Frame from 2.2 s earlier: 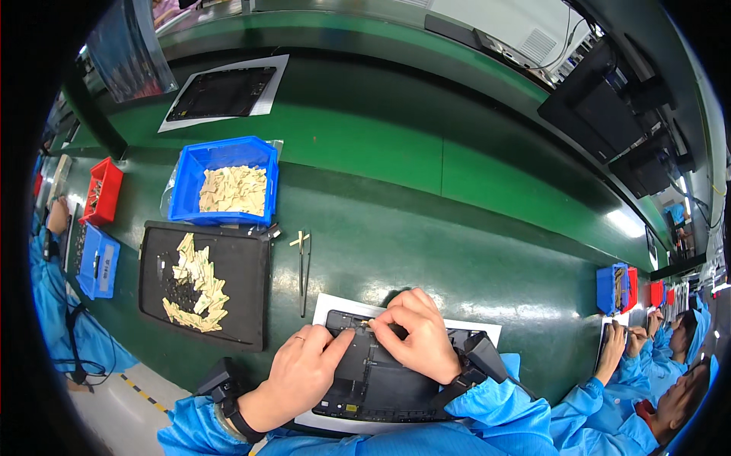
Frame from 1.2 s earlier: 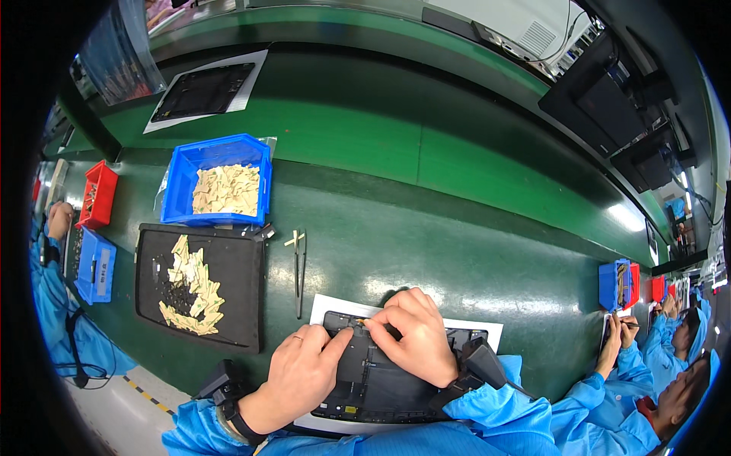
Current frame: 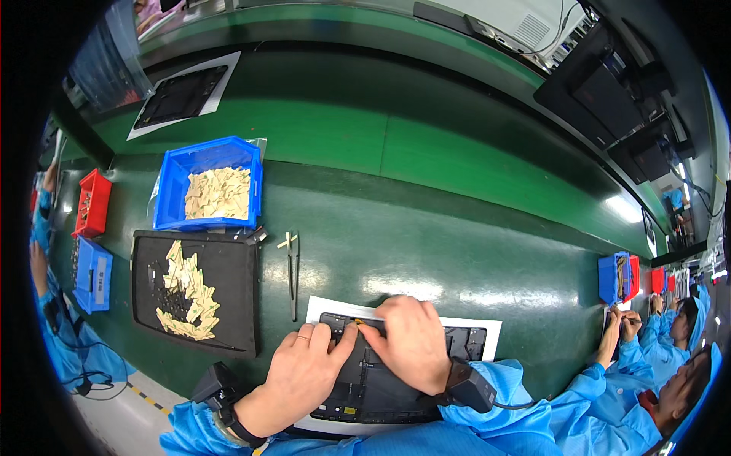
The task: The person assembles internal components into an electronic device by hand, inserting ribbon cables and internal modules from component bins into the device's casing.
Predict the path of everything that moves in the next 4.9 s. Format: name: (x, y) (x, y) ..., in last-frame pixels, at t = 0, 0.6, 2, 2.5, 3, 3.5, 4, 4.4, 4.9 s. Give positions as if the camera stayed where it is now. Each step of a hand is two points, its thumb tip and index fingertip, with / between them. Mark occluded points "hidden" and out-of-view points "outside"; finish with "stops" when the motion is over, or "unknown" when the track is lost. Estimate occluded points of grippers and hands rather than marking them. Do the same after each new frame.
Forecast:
black tablet casing: (391, 374) (391, 374) (391, 374) (391, 374) (391, 374) (397, 384) (399, 389) (400, 389) (371, 368)
white protective sheet: (391, 370) (391, 370) (391, 370) (391, 370) (391, 370) (391, 381) (393, 387) (394, 387) (377, 360)
left hand: (332, 357)/(350, 329) (336, 355)/(363, 329) (337, 352)/(337, 338) (346, 354)/(338, 352) (317, 322)/(319, 311) (341, 327)/(338, 298) (337, 329)/(341, 297) (338, 334)/(339, 294) (256, 336)/(231, 281)
right hand: (365, 327)/(376, 312) (398, 333)/(386, 331) (362, 321)/(367, 316) (355, 316)/(369, 306) (369, 320)/(370, 312) (385, 322)/(393, 309) (387, 318)/(380, 309) (384, 337)/(382, 301) (458, 378)/(446, 338)

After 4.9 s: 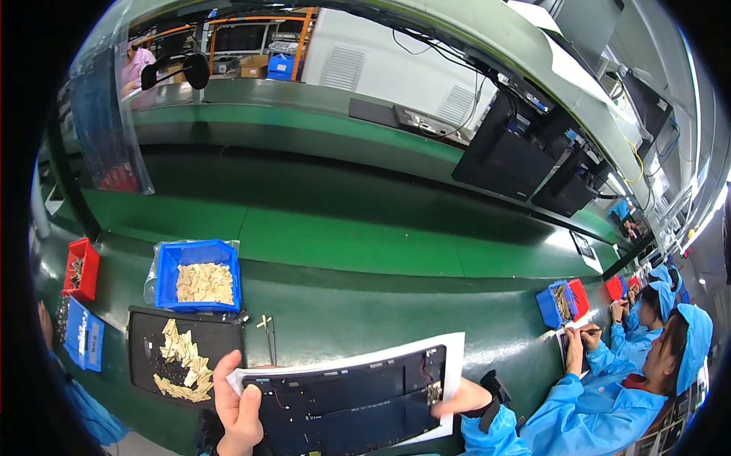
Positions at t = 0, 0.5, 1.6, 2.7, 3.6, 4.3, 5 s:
black tablet casing: (345, 407) (343, 224) stops
white protective sheet: (348, 401) (343, 229) stops
left hand: (251, 388)/(228, 347) (281, 387)/(283, 350) (182, 367)/(182, 359) (401, 387)/(390, 380) (178, 330)/(167, 319) (187, 339)/(184, 335) (214, 302)/(228, 293)
right hand: (427, 416)/(409, 389) (456, 202)/(467, 197) (352, 363)/(349, 361) (334, 306)/(332, 294) (317, 357)/(312, 351) (320, 359)/(315, 353) (227, 313)/(229, 321)

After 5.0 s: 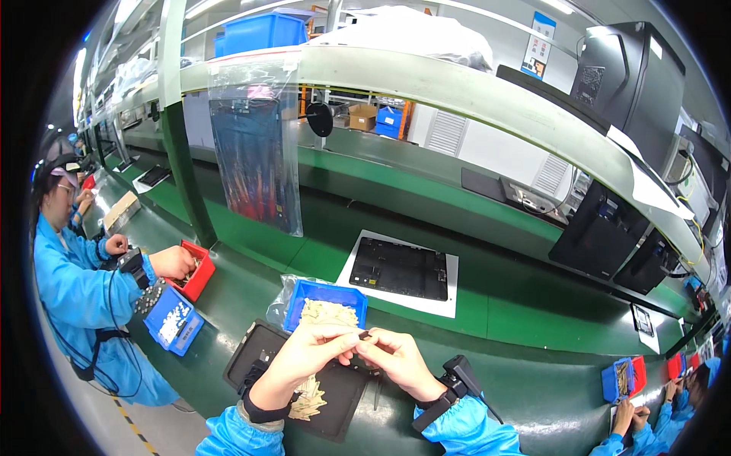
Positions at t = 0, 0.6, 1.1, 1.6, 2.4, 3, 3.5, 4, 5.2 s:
small black and amber ribbon cable: (364, 335) (343, 329) (342, 331) (346, 333) (346, 339) (354, 337) (351, 338) (352, 339) (375, 385)
left hand: (353, 337)/(364, 333) (338, 335)/(337, 328) (335, 337)/(335, 324) (339, 340)/(339, 322) (337, 335)/(339, 331) (346, 341)/(344, 330) (339, 346)/(339, 334) (341, 345)/(343, 334) (349, 375)/(347, 363)
right hand: (359, 347)/(356, 354) (353, 330)/(352, 319) (348, 336)/(350, 329) (353, 339)/(354, 332) (354, 344)/(354, 339) (358, 338)/(359, 332) (357, 334)/(351, 342) (356, 339)/(354, 346) (382, 383)/(383, 390)

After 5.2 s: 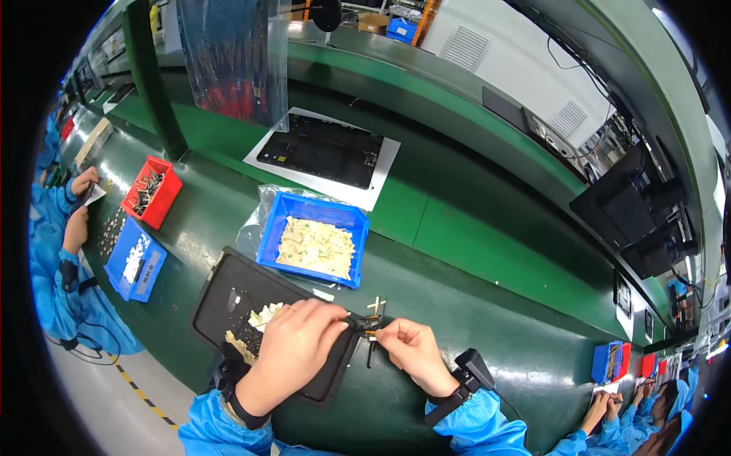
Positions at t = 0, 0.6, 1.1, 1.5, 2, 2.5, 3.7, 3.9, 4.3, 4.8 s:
small black and amber ribbon cable: hidden hidden hidden hidden hidden hidden (349, 300) (353, 271) (342, 276) (335, 282)
black tweezers: (375, 340) (375, 340) (375, 340) (375, 340) (377, 319) (371, 303) hidden hidden hidden hidden
left hand: (340, 328)/(338, 312) (335, 356)/(349, 337) (334, 356)/(345, 333) (352, 358)/(366, 333) (264, 330)/(264, 325) (301, 365)/(294, 354) (347, 306)/(348, 276) (339, 282)/(339, 273) (330, 283)/(332, 275) (324, 275)/(321, 272)
right hand: (376, 332)/(378, 341) (377, 340)/(385, 339) (392, 334)/(390, 333) (414, 328)/(416, 326) (379, 359)/(375, 353) (401, 335)/(398, 329) (353, 298)/(349, 287) (365, 271)/(361, 252) (350, 285)/(350, 277) (348, 288)/(351, 283)

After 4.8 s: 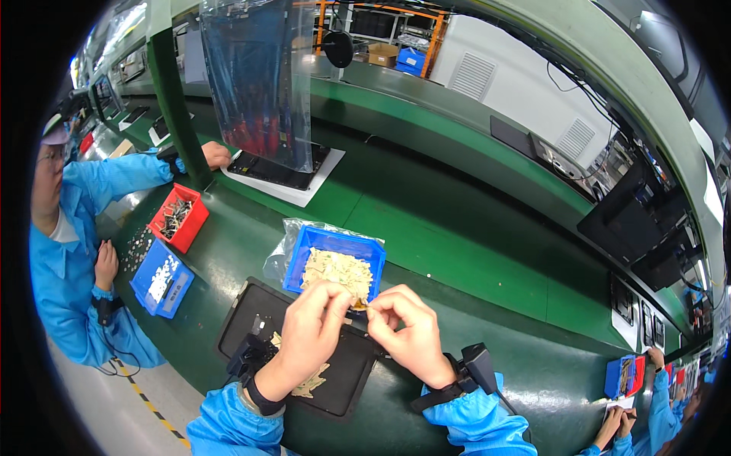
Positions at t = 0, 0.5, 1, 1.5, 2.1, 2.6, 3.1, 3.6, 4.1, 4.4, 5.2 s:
small black and amber ribbon cable: (358, 307) (369, 300) (367, 305) (370, 317) (327, 286) (378, 371) (374, 380) (384, 367) stops
left hand: (348, 300)/(345, 298) (360, 309)/(359, 296) (353, 310)/(353, 304) (354, 327)/(362, 313) (319, 295)/(325, 280) (372, 383)/(372, 367) (372, 388)/(373, 376) (355, 354)/(354, 345) (360, 368)/(361, 363) (359, 379)/(367, 366) (301, 353)/(302, 339)
right hand: (369, 312)/(371, 308) (378, 304)/(380, 302) (372, 308)/(368, 311) (379, 311)/(369, 318) (370, 296)/(373, 298) (392, 381)/(390, 369) (380, 381)/(382, 376) (393, 365)/(400, 374) (391, 358)/(398, 372) (392, 358)/(397, 372) (429, 376)/(422, 374)

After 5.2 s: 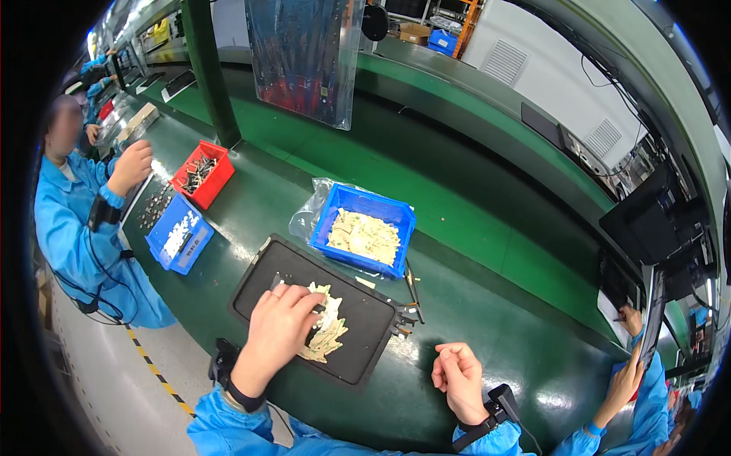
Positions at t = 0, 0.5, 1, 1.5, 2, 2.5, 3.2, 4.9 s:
small black and amber ribbon cable: hidden (320, 304) (398, 299) (397, 279) (397, 270) (398, 270) (395, 262) (346, 233)
left hand: (317, 316)/(320, 300) (322, 313)/(319, 296) (406, 307)/(396, 298) (391, 283)/(396, 282) (387, 277)/(389, 267) (386, 277)/(391, 263) (362, 252)/(367, 240) (332, 245)/(328, 232)
right hand: (445, 350)/(438, 348) (419, 358)/(412, 347) (412, 298)/(411, 285) (403, 281)/(399, 271) (404, 272)/(401, 263) (400, 279)/(403, 272) (406, 273)/(408, 273) (404, 246)/(407, 249)

